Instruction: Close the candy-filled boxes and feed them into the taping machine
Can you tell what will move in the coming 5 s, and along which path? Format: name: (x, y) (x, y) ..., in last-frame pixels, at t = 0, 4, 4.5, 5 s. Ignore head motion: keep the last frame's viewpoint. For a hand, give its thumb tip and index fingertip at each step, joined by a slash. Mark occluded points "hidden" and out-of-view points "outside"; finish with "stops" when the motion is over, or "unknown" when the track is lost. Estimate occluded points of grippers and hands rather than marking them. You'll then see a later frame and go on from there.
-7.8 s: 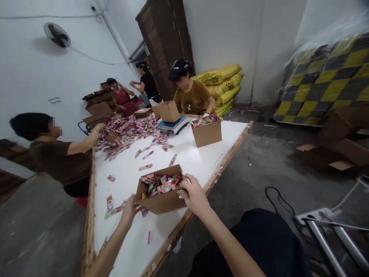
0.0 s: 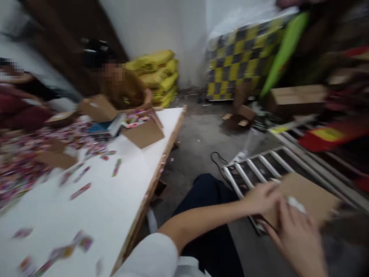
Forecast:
cardboard box of candy: (142, 128) (249, 182) (258, 183) (266, 185)

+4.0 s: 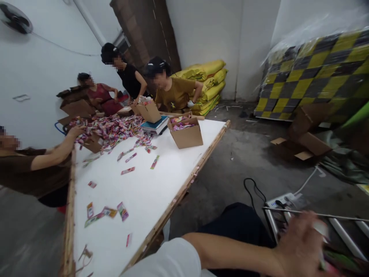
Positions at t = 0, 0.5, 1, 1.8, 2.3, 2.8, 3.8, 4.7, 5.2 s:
cardboard box of candy: (323, 258) (340, 269) outside outside (350, 276) (355, 274) hidden hidden hidden
cardboard box of candy: (186, 132) (186, 132) (186, 132) (186, 132) (186, 132) (186, 132) (187, 126) (130, 180) (171, 182)

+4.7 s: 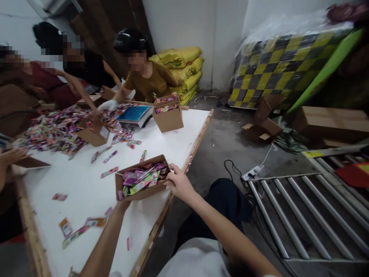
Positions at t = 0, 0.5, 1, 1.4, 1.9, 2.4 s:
cardboard box of candy: (143, 179) (201, 171) (337, 224) (335, 217) (340, 210) (336, 215)
right hand: (167, 181)/(166, 182) (222, 182)/(219, 173) outside (357, 222)/(342, 221) (329, 203)/(329, 205) (365, 222)/outside

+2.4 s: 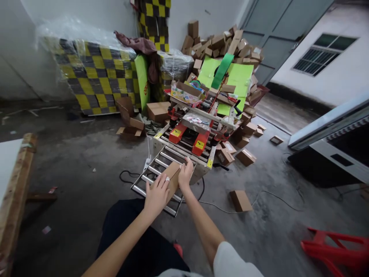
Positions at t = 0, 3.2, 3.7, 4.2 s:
cardboard box of candy: hidden hidden outside (181, 184)

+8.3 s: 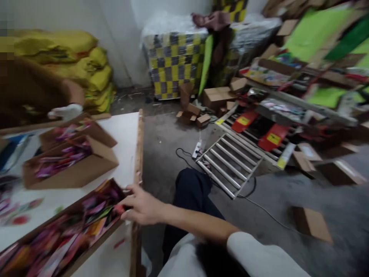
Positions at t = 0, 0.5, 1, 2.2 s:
cardboard box of candy: (66, 235) (218, 152) (255, 161) (251, 162)
right hand: (119, 217)/(117, 209) (222, 149)/(227, 133) (246, 158)/(248, 149) (254, 151)/(251, 146)

